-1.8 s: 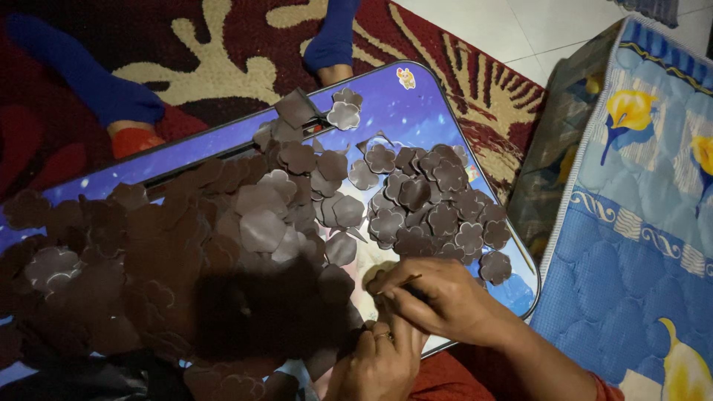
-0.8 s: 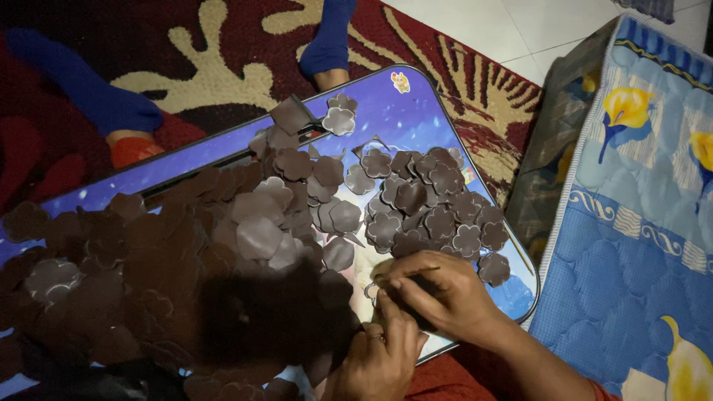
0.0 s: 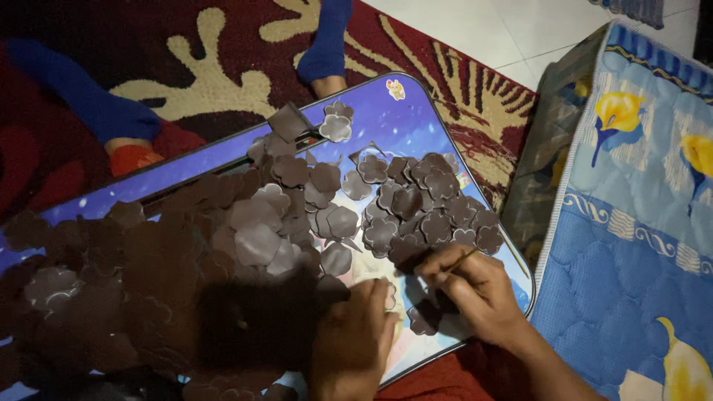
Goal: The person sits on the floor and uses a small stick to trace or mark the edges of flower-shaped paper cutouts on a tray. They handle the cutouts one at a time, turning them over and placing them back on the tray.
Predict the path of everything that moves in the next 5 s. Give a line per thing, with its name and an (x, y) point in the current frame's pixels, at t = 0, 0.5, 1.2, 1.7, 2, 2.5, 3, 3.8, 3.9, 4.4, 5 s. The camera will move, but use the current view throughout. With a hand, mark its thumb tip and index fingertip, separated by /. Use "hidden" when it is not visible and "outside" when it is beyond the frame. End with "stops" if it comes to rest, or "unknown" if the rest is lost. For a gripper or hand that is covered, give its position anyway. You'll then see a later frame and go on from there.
thin wooden stick: (457, 263) (399, 295) (371, 285) (368, 283) (366, 281) (392, 278) (405, 306) (398, 280) (402, 276) (404, 286) (403, 287)
pale pink flower template: (389, 297) hidden hidden hidden hidden hidden (381, 311) (377, 295) stops
brown flower cutout: (389, 296) (369, 278) (362, 283) (404, 247) hidden hidden hidden hidden hidden hidden hidden
brown flower cutout: hidden hidden hidden hidden hidden (373, 273) (379, 287) (376, 291) stops
left hand: (397, 323)/(382, 283) (391, 308)/(379, 292) (312, 297)/(300, 283) (315, 302)/(306, 286) (314, 301)/(304, 287) (313, 296)/(302, 284) (374, 318)/(370, 305) (371, 312)/(358, 287) stops
right hand: (449, 277)/(432, 273) (399, 301)/(390, 272) (369, 294)/(367, 267) (421, 253)/(425, 235) (360, 298)/(360, 262) (385, 282)/(378, 274) (397, 310)/(392, 299) (391, 284)/(385, 273) (398, 282)/(388, 266) (401, 296)/(396, 276) (403, 296)/(393, 275)

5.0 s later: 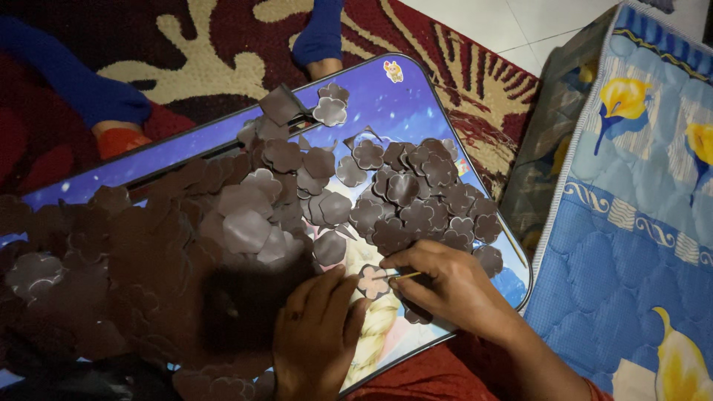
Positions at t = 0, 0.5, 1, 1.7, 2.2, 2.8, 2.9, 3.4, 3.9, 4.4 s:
thin wooden stick: (399, 276) (398, 278) (398, 278) (399, 279) (391, 284) (461, 244) (453, 242) (399, 264) (394, 277) (397, 280)
left hand: (365, 299)/(352, 277) (365, 300)/(353, 278) (364, 301)/(353, 277) (365, 301)/(354, 280) (365, 301)/(354, 280) (382, 318)/(376, 283) (388, 312)/(375, 281) (379, 318)/(375, 293) (367, 316)/(367, 295) (369, 313)/(367, 305)
right hand: (399, 285)/(389, 264) (398, 289)/(387, 266) (397, 290)/(387, 267) (398, 290)/(387, 267) (388, 291)/(386, 266) (458, 243)/(425, 252) (441, 241)/(417, 252) (383, 278)/(382, 282) (375, 290)/(373, 285) (380, 295)/(383, 291)

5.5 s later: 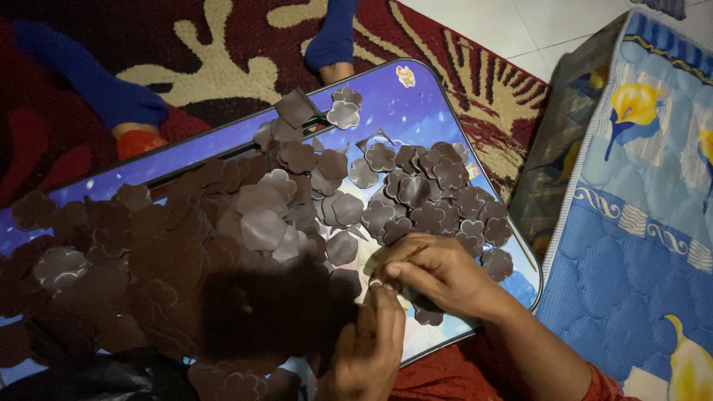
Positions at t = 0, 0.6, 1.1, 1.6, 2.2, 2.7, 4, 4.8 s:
thin wooden stick: (405, 257) (412, 252) (417, 252) (419, 262) (429, 284) (433, 299) (442, 308) (438, 311)
right hand: (391, 269)/(387, 273) (394, 260)/(388, 264) (396, 262)/(390, 263) (399, 268)/(391, 264) (409, 280)/(402, 275) (408, 289)/(402, 280) (415, 291)/(412, 283) (411, 299)/(411, 290)

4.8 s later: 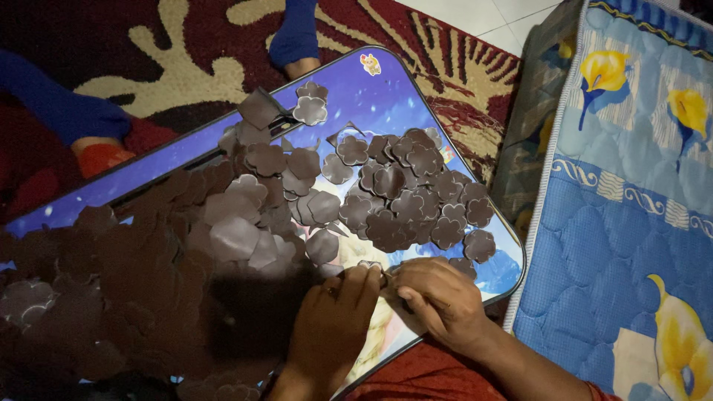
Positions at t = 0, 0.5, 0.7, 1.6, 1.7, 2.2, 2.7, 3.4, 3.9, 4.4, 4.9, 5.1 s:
thin wooden stick: (428, 297) (433, 283) (431, 293) (436, 292) (440, 281) (423, 277) (417, 287) (401, 264) (405, 275) (406, 278) (422, 248) (422, 247)
left hand: (368, 304)/(374, 267) (368, 300)/(372, 265) (366, 301)/(372, 266) (367, 298)/(372, 268) (365, 298)/(373, 267) (364, 295)/(374, 271) (365, 295)/(373, 273) (358, 290)/(367, 278) (360, 293)/(369, 273) (361, 293)/(367, 271) (381, 295)/(367, 255) (378, 291)/(366, 252)
right hand: (401, 289)/(400, 280) (409, 273)/(407, 268) (404, 283)/(402, 276) (408, 281)/(405, 279) (413, 278)/(407, 276) (404, 279)/(396, 281) (394, 291)/(386, 288) (387, 271)/(386, 273) (385, 282)/(381, 279) (383, 284)/(381, 281) (445, 238)/(422, 250) (446, 233)/(421, 236)

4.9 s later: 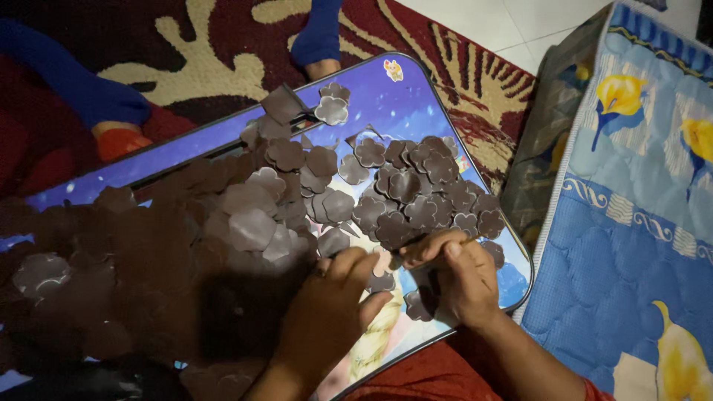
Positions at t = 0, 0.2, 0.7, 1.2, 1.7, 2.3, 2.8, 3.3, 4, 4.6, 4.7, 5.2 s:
thin wooden stick: (429, 255) (429, 254) (412, 251) (394, 247) (370, 266) (435, 262) (284, 207) (370, 203) (413, 261) (441, 251) (433, 249) (403, 256)
pale pink flower template: (381, 263) (383, 263) (389, 268) hidden hidden hidden hidden hidden hidden (420, 261) (414, 260) (385, 275)
brown flower cutout: (381, 282) (381, 282) (381, 282) (381, 282) (373, 283) (399, 276) hidden hidden hidden hidden hidden hidden
brown rounded paper cutout: (251, 229) (251, 229) (251, 229) (251, 229) (251, 229) (251, 229) (254, 228) (334, 208) (388, 269) (381, 266) (379, 265) (380, 273)
left hand: (385, 299)/(375, 258) (382, 295)/(374, 255) (381, 295)/(374, 247) (384, 299)/(368, 227) (350, 273)/(351, 234) (359, 274)/(351, 260) (391, 326)/(411, 306) (371, 284)/(373, 270) (392, 290)/(379, 250) (380, 277)/(365, 262) (383, 279)/(364, 244) (387, 294)/(377, 252)
right hand: (453, 247)/(428, 257) (454, 243)/(428, 243) (404, 268)/(397, 252) (394, 275)/(390, 249) (382, 288)/(374, 258) (413, 280)/(421, 267) (284, 241)/(274, 201) (374, 222)/(376, 203) (412, 286)/(419, 257) (441, 258)/(439, 250) (436, 258)/(435, 250) (398, 269)/(399, 257)

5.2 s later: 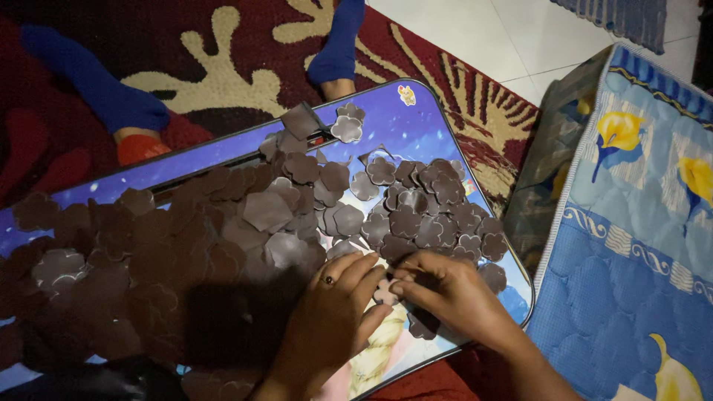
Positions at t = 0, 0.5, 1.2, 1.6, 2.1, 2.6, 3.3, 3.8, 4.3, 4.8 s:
left hand: (388, 310)/(381, 268) (388, 315)/(377, 277) (388, 317)/(379, 276) (384, 316)/(377, 277) (385, 317)/(378, 277) (371, 303)/(370, 280) (371, 303)/(370, 285) (373, 303)/(370, 286) (373, 303)/(371, 284) (373, 303)/(374, 281)

